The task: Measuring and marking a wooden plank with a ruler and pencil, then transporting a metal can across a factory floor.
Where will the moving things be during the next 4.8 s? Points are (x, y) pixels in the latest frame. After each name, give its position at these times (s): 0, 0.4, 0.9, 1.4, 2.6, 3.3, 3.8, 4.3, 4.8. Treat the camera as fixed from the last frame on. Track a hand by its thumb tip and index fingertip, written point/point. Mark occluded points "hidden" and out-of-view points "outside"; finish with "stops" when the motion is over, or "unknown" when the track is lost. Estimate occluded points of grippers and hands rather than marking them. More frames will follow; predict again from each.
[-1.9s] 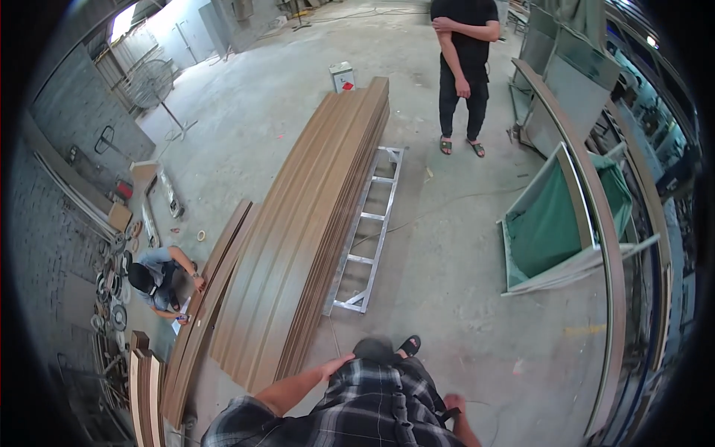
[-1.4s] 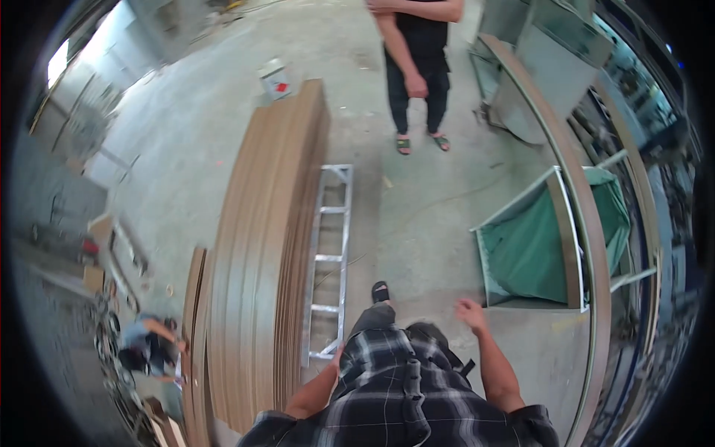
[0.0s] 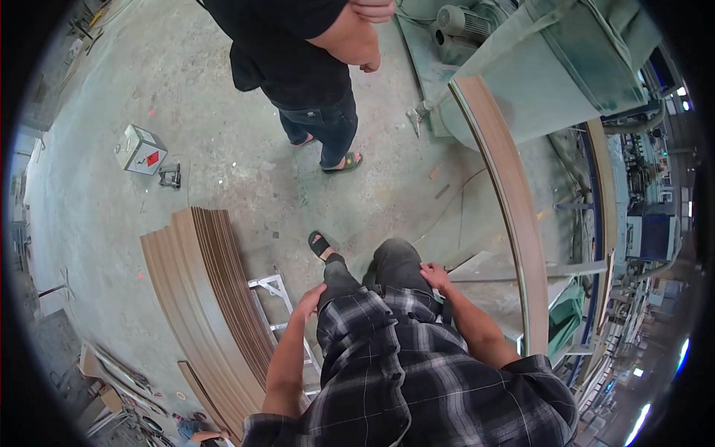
metal spray gun with cup: (417, 116) (417, 116) (417, 116) (415, 117) (267, 139) (287, 112) (291, 118) (283, 122) (274, 119)
round shiny metal cup lid: (427, 106) (427, 106) (427, 106) (425, 108) (277, 142) (218, 69) (222, 46) (208, 33) (168, 63)
left hand: (326, 284)/(328, 286) (333, 260)/(330, 266) (364, 235)/(349, 238) (339, 200)/(329, 209) (277, 193)/(225, 218) (285, 116)/(248, 98) (283, 119)/(245, 101) (263, 130)/(227, 119) (245, 152)/(197, 155)
right hand: (417, 270)/(423, 267) (400, 200)/(400, 197) (421, 193)/(424, 192) (416, 128)/(421, 126) (318, 142)/(300, 140) (326, 131)/(316, 126) (330, 135)/(318, 129) (327, 136)/(316, 130) (324, 126)/(311, 121)

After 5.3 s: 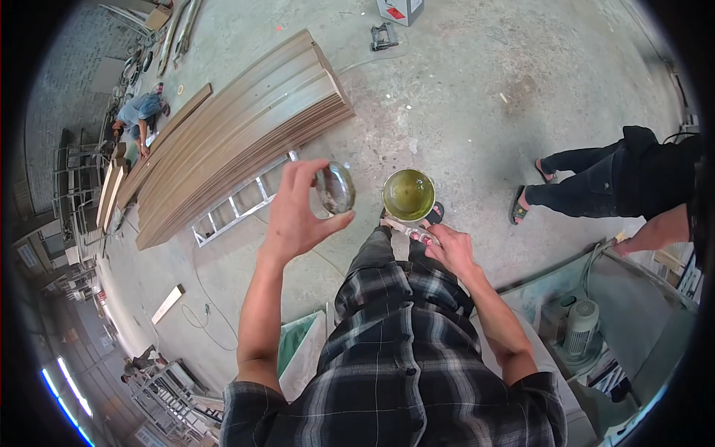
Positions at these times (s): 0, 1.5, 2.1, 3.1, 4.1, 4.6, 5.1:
metal spray gun with cup: (410, 212) (403, 203) (364, 213) (441, 218) (412, 233) (412, 242) (404, 226)
round shiny metal cup lid: (336, 189) (348, 194) (363, 190) (419, 193) (372, 227) (391, 236) (397, 222)
left hand: (345, 216)/(326, 162) (360, 225)/(338, 167) (362, 212)/(370, 163) (426, 210)/(400, 175) (385, 248)/(376, 200) (387, 265)/(410, 218) (380, 239)/(421, 210)
right hand: (426, 246)/(430, 234) (418, 239)/(422, 227) (398, 238)/(401, 225) (442, 230)/(446, 226) (426, 243)/(428, 231) (438, 251)/(439, 239) (432, 246)/(438, 240)

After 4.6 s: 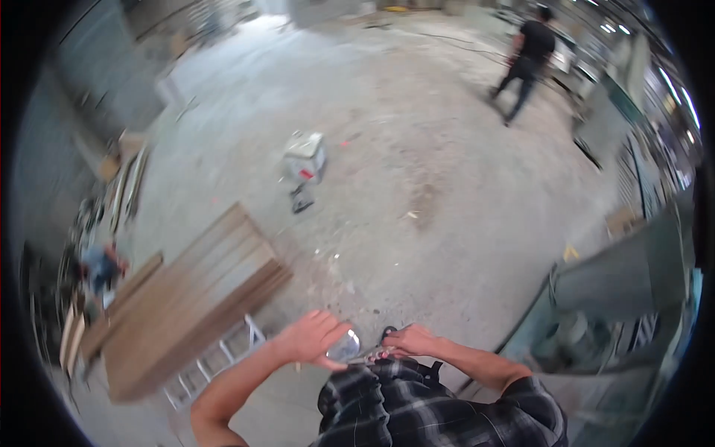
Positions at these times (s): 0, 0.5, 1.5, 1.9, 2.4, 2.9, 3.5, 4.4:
metal spray gun with cup: (366, 353) (354, 342) (395, 327) (387, 315) (376, 283) (365, 207) (303, 186) (356, 207)
round shiny metal cup lid: (342, 344) (343, 333) (389, 303) (376, 296) (349, 255) (326, 176) (271, 184) (370, 210)
left hand: (347, 366)/(350, 326) (336, 350)/(356, 319) (388, 317)/(393, 284) (376, 315)/(373, 286) (358, 266)/(341, 244) (337, 186)/(325, 165) (287, 175)/(271, 181) (374, 193)/(358, 204)
right hand: (391, 353)/(388, 343) (383, 349)/(387, 343) (406, 341)/(409, 334) (408, 325)/(409, 316) (391, 294)/(390, 284) (372, 214)/(373, 208) (312, 183)/(311, 179) (362, 198)/(356, 204)

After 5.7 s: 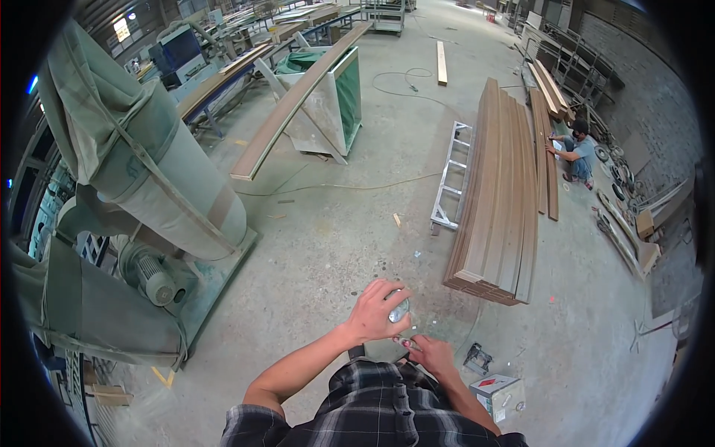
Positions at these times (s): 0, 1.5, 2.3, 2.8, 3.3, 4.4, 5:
metal spray gun with cup: (402, 337) (421, 330) (539, 374) (581, 353) (593, 291) (589, 279) (575, 279)
round shiny metal cup lid: (397, 308) (419, 310) (550, 369) (592, 351) (595, 278) (587, 265) (569, 267)
left hand: (404, 312)/(408, 293) (347, 296)/(345, 297) (519, 321)/(523, 307) (559, 298)/(552, 302) (498, 303)/(488, 304) (523, 329)/(522, 332) (520, 337)/(505, 343)
right hand: (405, 352)/(414, 344) (427, 360)/(433, 353) (530, 385)/(532, 387) (576, 364)/(574, 367) (596, 305)/(598, 300) (595, 289)/(595, 286) (584, 285)/(583, 278)

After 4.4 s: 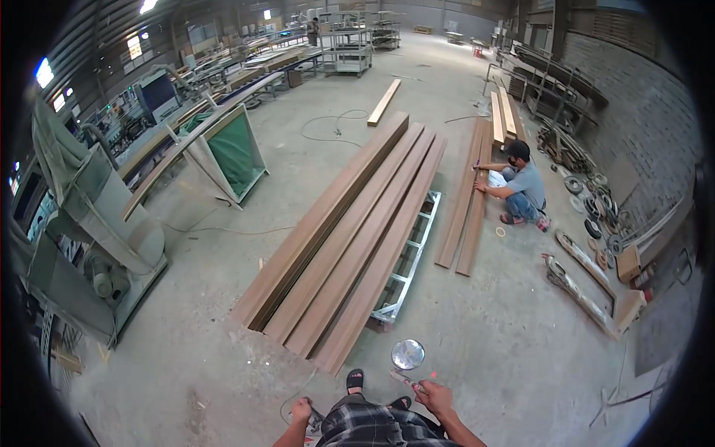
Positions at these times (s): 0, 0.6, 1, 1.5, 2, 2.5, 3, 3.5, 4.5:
metal spray gun with cup: (404, 374) (355, 367) (345, 372) (378, 362) (353, 368) (338, 369) (348, 368) (361, 375) (374, 382)
round shiny metal cup lid: (408, 354) (349, 349) (335, 356) (365, 348) (327, 372) (309, 376) (301, 389) (280, 439) (356, 375)
left hand: (304, 397)/(309, 401) (304, 404)/(291, 403) (302, 410)/(298, 412) (325, 396)/(310, 389) (342, 382)/(311, 360) (329, 383)/(298, 371) (324, 395)/(291, 389) (293, 438)/(261, 434) (372, 383)/(346, 360)
right hand: (411, 392)/(418, 386) (373, 382)/(375, 372) (362, 383)/(363, 374) (395, 371)/(396, 364) (373, 368)/(372, 362) (357, 369)/(350, 362) (357, 377)/(354, 374) (389, 381)/(382, 372) (398, 392)/(395, 382)

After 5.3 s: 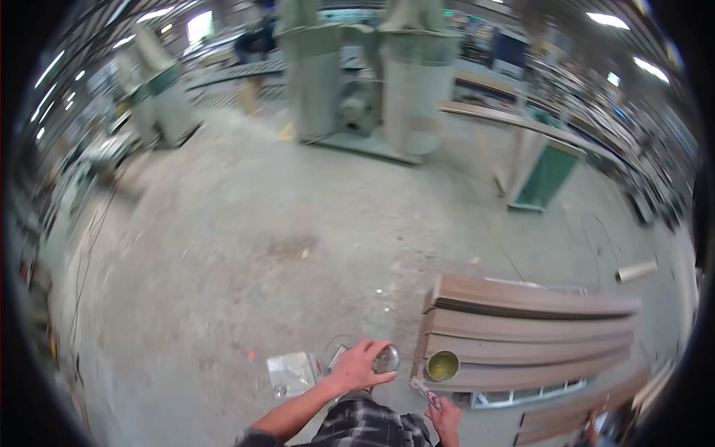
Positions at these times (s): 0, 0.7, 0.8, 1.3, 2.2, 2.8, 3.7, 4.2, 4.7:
metal spray gun with cup: (433, 380) (421, 358) (420, 356) (398, 349) (415, 390) (446, 417) (440, 356) (444, 389) (442, 388)
round shiny metal cup lid: (384, 359) (362, 347) (366, 348) (337, 350) (419, 360) (442, 408) (449, 307) (464, 351) (447, 356)
left hand: (394, 374)/(386, 342) (377, 359)/(360, 329) (379, 358)/(360, 330) (353, 359)/(329, 330) (410, 376)/(428, 342) (436, 424)/(450, 393) (440, 320)/(457, 298) (449, 361)/(480, 339) (434, 367)/(463, 343)
right hand: (428, 405)/(436, 403) (428, 380)/(433, 374) (426, 377)/(429, 373) (410, 373)/(413, 365) (405, 421)/(414, 414) (430, 441)/(437, 440) (420, 378)/(426, 380) (419, 410)/(427, 412) (421, 412)/(428, 413)

